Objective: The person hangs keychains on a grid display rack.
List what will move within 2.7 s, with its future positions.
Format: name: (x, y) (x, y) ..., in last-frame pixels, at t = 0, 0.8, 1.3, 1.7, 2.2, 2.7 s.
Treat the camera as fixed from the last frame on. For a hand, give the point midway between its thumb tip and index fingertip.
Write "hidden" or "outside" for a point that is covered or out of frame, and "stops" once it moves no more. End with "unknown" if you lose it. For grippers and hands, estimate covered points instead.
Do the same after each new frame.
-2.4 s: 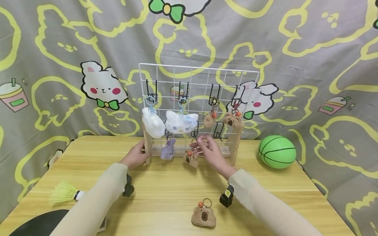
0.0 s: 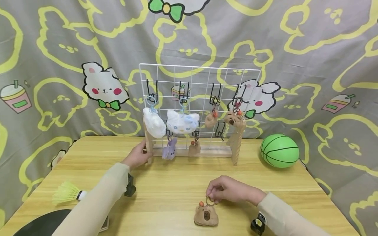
brown capybara face plush keychain with orange bead: (206, 216) (212, 197) (221, 177) (223, 162) (217, 157) (217, 152)
right hand: (210, 200) (214, 178) (226, 155) (230, 141) (225, 138) (227, 139)

